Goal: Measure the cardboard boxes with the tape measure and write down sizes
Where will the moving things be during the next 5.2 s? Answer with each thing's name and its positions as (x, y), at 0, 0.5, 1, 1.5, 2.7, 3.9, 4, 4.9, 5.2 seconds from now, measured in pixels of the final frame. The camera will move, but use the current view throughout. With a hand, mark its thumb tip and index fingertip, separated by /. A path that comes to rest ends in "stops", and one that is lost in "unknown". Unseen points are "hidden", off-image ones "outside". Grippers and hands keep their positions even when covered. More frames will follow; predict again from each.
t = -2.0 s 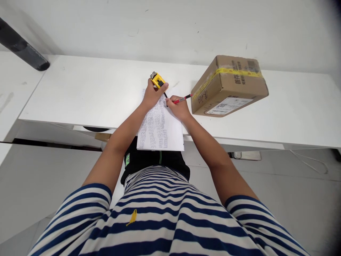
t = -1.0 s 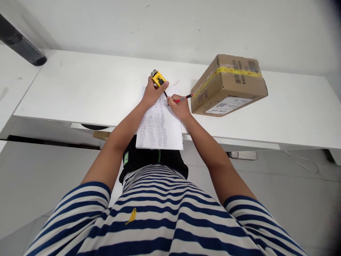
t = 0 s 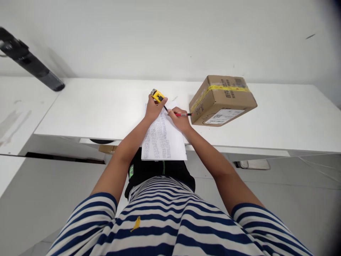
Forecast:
yellow tape measure: (158, 97) (183, 99) (222, 102) (296, 109) (297, 101) (232, 132) (224, 133) (233, 121) (248, 125)
cardboard box with yellow tape: (223, 100) (223, 100) (226, 100) (215, 111) (236, 114) (236, 114) (236, 114) (236, 114) (224, 113)
right hand: (167, 110)/(170, 117) (172, 110)/(176, 94) unknown

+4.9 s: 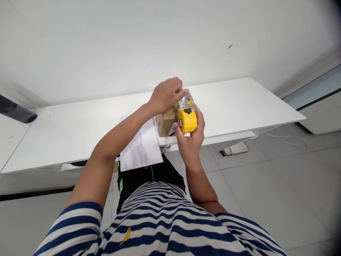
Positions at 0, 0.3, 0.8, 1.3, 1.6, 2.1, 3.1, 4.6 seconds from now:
yellow tape measure: (188, 120) (196, 122) (215, 112) (196, 112) (235, 95) (216, 103) (216, 102) (120, 119)
red pen: (128, 129) (128, 129) (128, 129) (128, 129) (128, 129) (128, 129) hidden (142, 132)
cardboard box with yellow tape: (172, 117) (174, 116) (177, 117) (181, 117) stops
left hand: (187, 91)/(179, 97) (192, 104)/(185, 98) (157, 131)/(154, 106) (186, 110)/(173, 118) (165, 99)/(154, 107) (170, 106)/(160, 115) (170, 106)/(159, 117) (128, 117)/(117, 112)
right hand: (174, 125)/(193, 108) (183, 125)/(203, 115) (208, 113)/(222, 111) (185, 128)/(197, 97) (224, 103)/(238, 85) (209, 109)/(215, 94) (209, 110)/(218, 95) (139, 122)/(136, 120)

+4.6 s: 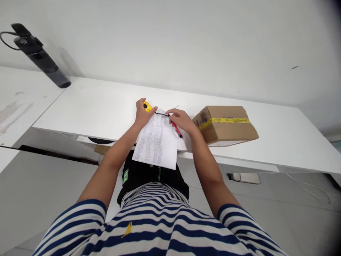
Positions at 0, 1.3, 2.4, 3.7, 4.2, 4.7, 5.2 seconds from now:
yellow tape measure: (148, 107) (155, 109) stops
red pen: (176, 128) (180, 125) (181, 125) (183, 125) (185, 126) (176, 117) (176, 112)
left hand: (157, 108)/(147, 100) (158, 110)/(155, 100) (159, 110)/(153, 101) (162, 112)/(159, 101) (164, 114)/(159, 103) (164, 119)/(158, 103) (163, 118)/(156, 101)
right hand: (169, 116)/(165, 114) (168, 119)/(173, 128) (169, 119)/(174, 128) (171, 118)/(176, 128) (174, 116)/(173, 125) (177, 116)/(182, 110) (178, 115)/(182, 110)

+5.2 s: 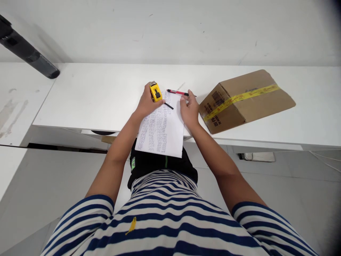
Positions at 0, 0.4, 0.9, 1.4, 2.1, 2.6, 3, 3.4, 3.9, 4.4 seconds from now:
yellow tape measure: (156, 92) (156, 92) (154, 91) (230, 131) (318, 128) (317, 64) (312, 75) (340, 93) (250, 125) (249, 122)
red pen: (179, 92) (175, 95) (172, 93) (196, 90) stops
cardboard box with yellow tape: (245, 102) (245, 102) (245, 102) (245, 102) (245, 102) (245, 99) (241, 100) (252, 104) (257, 102) (257, 102)
left hand: (164, 102)/(154, 82) (165, 102)/(154, 82) (166, 99)/(152, 81) (256, 156)/(245, 118) (287, 128)/(245, 122) (240, 86)/(214, 99) (226, 85)/(209, 97) (230, 75)/(216, 85) (257, 65)/(245, 71) (262, 57)/(249, 65)
right hand: (181, 97)/(186, 90) (180, 97)/(182, 93) (175, 99)/(176, 92) (199, 130)/(247, 126) (289, 138)/(317, 117) (305, 72)/(311, 52) (302, 84)/(317, 62) (322, 105)/(337, 89) (244, 128)/(273, 129) (239, 122)/(265, 111)

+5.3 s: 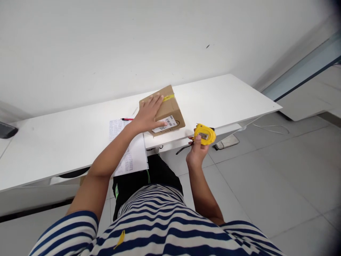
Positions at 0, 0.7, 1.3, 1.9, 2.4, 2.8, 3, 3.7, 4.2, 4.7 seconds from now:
yellow tape measure: (205, 135) (216, 105) (211, 85) (204, 94) (155, 128) (115, 122) (111, 121) (117, 123) stops
red pen: (128, 119) (128, 119) (128, 119) (128, 119) (128, 119) (128, 119) (126, 124) (134, 130) stops
cardboard box with yellow tape: (163, 112) (169, 116) (172, 114) stops
left hand: (169, 127)/(166, 98) (152, 112)/(149, 105) (151, 96)/(144, 107) (160, 102)/(151, 111) (139, 111)/(134, 120) (107, 110)/(119, 114) (104, 114)/(111, 114) (112, 115)/(114, 114) stops
right hand: (198, 134)/(200, 133) (207, 110)/(215, 101) (200, 95)/(214, 80) (198, 101)/(206, 86) (141, 138)/(158, 118) (116, 129)/(117, 112) (134, 121)/(135, 117) (129, 130)/(136, 135) stops

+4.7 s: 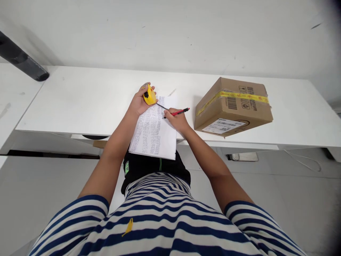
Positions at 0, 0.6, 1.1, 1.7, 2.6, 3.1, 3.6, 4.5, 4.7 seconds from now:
yellow tape measure: (149, 96) (150, 96) (150, 96) (150, 96) (139, 88) (195, 131) (255, 149) (300, 88) (299, 90)
red pen: (177, 112) (178, 112) (178, 113) (177, 114) (164, 113) (149, 106) stops
left hand: (149, 85)/(150, 84) (148, 84)/(151, 83) (149, 84)/(151, 83) (149, 85)/(151, 84) (132, 78)/(137, 80) (220, 105)/(217, 114) (284, 129)/(243, 125) (227, 84)/(209, 95) (227, 85)/(211, 96)
right hand: (163, 110)/(169, 118) (163, 110)/(171, 118) (164, 109)/(172, 118) (165, 111)/(174, 119) (168, 110)/(162, 102) (162, 135)/(176, 111) (216, 146)/(226, 126) (293, 89)/(297, 83) (294, 90)/(297, 85)

